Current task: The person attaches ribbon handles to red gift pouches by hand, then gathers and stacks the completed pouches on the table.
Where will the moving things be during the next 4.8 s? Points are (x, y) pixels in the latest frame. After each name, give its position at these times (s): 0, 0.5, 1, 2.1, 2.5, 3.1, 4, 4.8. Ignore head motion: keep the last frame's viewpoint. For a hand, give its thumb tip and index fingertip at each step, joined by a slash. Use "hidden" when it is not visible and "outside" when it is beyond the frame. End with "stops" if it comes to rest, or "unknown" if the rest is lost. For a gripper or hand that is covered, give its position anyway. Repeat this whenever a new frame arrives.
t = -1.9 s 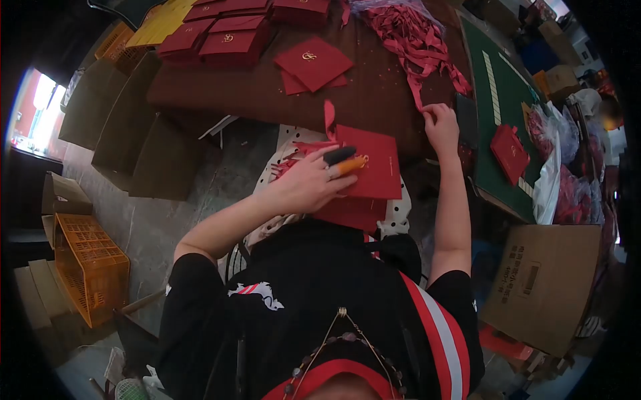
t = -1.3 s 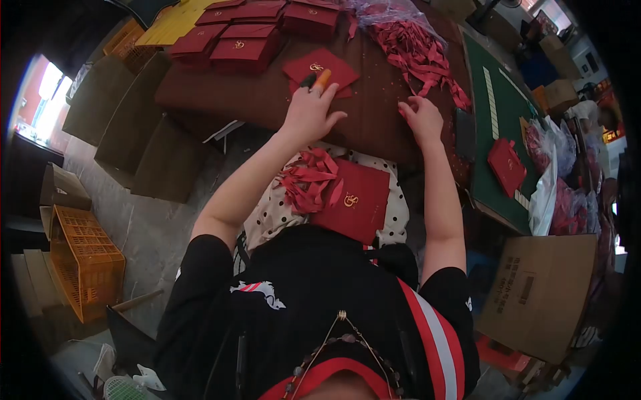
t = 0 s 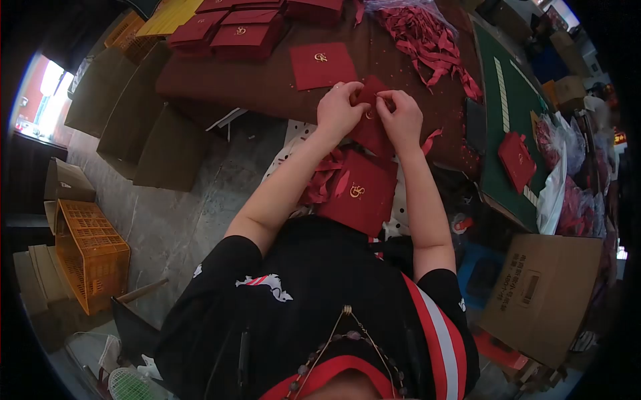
red gift bag with gold logo: (372, 120) (373, 125) (376, 130) (385, 135) (391, 127) (395, 118) (404, 110) (396, 115)
red ribbon handle: (430, 141) (428, 142) (428, 142) (438, 144) (353, 91) (387, 96) (380, 78) (356, 78)
left hand: (366, 107)/(358, 88) (366, 109)/(364, 92) (369, 113)/(366, 93) (366, 110)/(367, 104) (326, 81)/(318, 78) (372, 120)/(369, 101) (373, 126)/(366, 102) (362, 118)/(363, 108)
right hand: (380, 100)/(383, 97) (376, 100)/(380, 100) (377, 105)/(381, 103) (377, 113)/(381, 109) (384, 109)/(391, 101) (435, 135)/(428, 127) (385, 114)/(389, 114) (374, 117)/(378, 118)

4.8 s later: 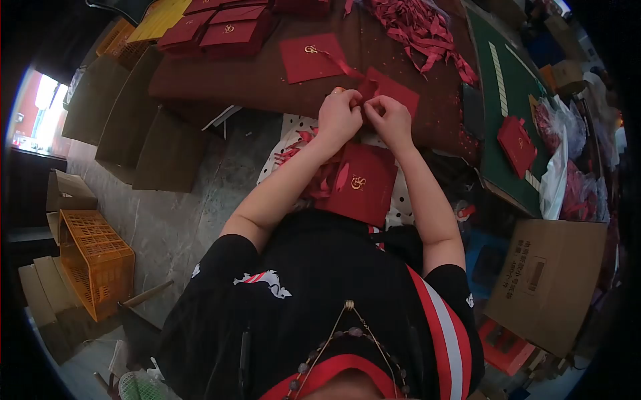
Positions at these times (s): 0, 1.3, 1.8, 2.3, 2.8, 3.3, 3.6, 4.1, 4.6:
red gift bag with gold logo: (390, 102) (383, 98) (381, 98) (382, 97) (382, 100) (386, 102) (384, 102) (380, 116) (372, 119)
red ribbon handle: (348, 68) (335, 68) (326, 71) (331, 71) (326, 73) (338, 75) (328, 74) hidden hidden
red ribbon handle: hidden hidden hidden hidden hidden hidden hidden (427, 66) (458, 85)
left hand: (355, 108)/(356, 97) (352, 108)/(352, 100) (348, 107)/(345, 98) (351, 108)/(350, 99) (350, 103)/(349, 99) (324, 107)/(331, 77) (346, 120)/(364, 106) (359, 80)/(354, 70) (365, 114)/(344, 90)
right hand: (368, 106)/(372, 107) (360, 108)/(365, 106) (358, 109)/(363, 107) (356, 110)/(361, 107) (367, 106)/(371, 103) (406, 79)/(402, 75) (425, 75)/(418, 70) (416, 92)/(419, 89) (487, 76)/(487, 66)

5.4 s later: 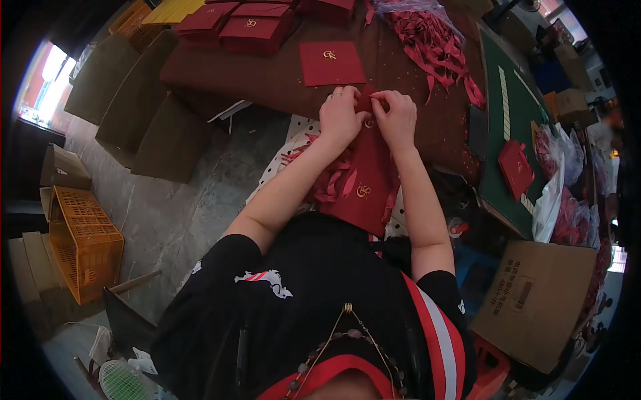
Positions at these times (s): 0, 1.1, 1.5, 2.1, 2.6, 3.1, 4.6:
red ribbon handle: (390, 195) (399, 203) (370, 98) (368, 103) stops

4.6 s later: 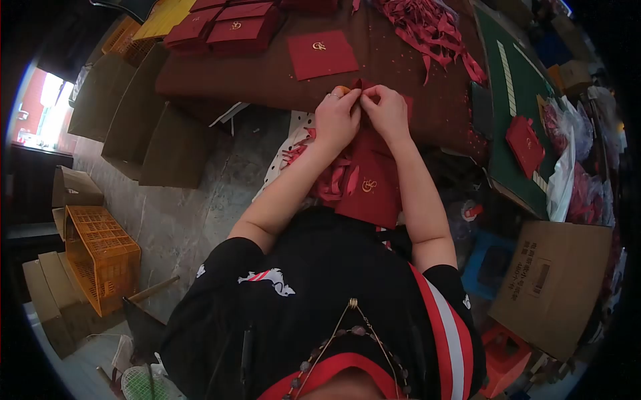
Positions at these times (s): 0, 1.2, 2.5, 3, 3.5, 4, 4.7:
red gift bag with gold logo: (380, 122) (399, 102) stops
red ribbon handle: (360, 90) (366, 73) (396, 83) (368, 73) (362, 78) (365, 78) (344, 81)
left hand: (357, 105)/(356, 91) (379, 115)/(375, 101) (382, 121)/(373, 101) (375, 113)/(363, 95) (369, 117)/(366, 104) (365, 105)/(370, 98) (369, 109)/(371, 102)
right hand: (362, 96)/(366, 94) (420, 89)/(427, 78) (463, 97)/(463, 87) (383, 105)/(385, 102) stops

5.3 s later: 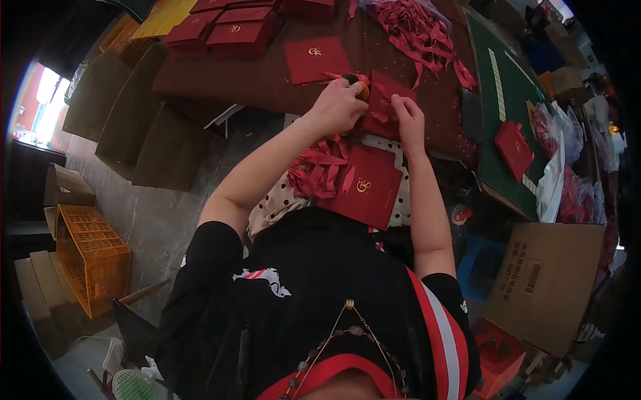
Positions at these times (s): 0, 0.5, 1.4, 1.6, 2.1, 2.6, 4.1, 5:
red gift bag with gold logo: (390, 107) (384, 106) (363, 196) stops
red gift bag with gold logo: (317, 59) (317, 59) (317, 59) (317, 59) (353, 100) (357, 113) (367, 125) (372, 121)
red ribbon handle: hidden hidden (423, 75) (422, 68) (394, 73) (391, 73) (380, 74) (386, 72)
left hand: (362, 112)/(365, 108) (329, 107)/(324, 78) (333, 229)/(340, 210) (335, 149)/(335, 135) (363, 122)/(361, 105) (354, 95)/(339, 79) (356, 113)/(350, 94) (354, 113)/(354, 93)
right hand: (393, 97)/(390, 104) (394, 96)/(389, 97) (424, 85)/(423, 80) (419, 90)/(417, 85) (382, 99)/(383, 94) (373, 96)/(375, 94) (363, 101)/(364, 98) (362, 98)/(366, 97)

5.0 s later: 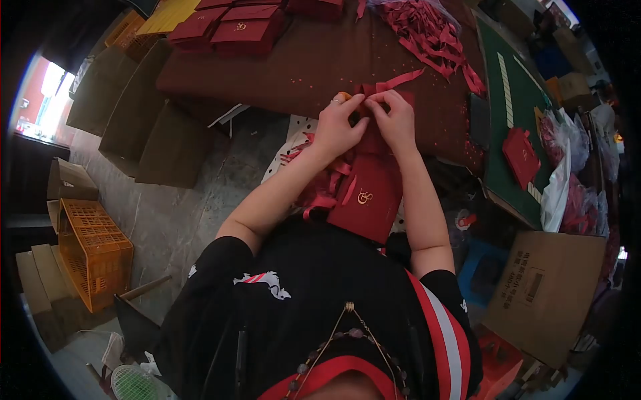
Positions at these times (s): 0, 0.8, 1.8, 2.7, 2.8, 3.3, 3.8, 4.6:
red gift bag with gold logo: (379, 125) (387, 112) (396, 114) stops
red ribbon handle: (398, 81) (347, 82) stops
left hand: (361, 117)/(361, 96) (311, 71)/(312, 60) (376, 117)/(377, 94) stops
right hand: (369, 101)/(374, 100) (377, 111)/(395, 85) (484, 245)/(428, 207) (476, 261)/(413, 225) (477, 261)/(411, 227) (475, 268)/(408, 237) (475, 276)/(408, 248) (485, 286)/(416, 267)

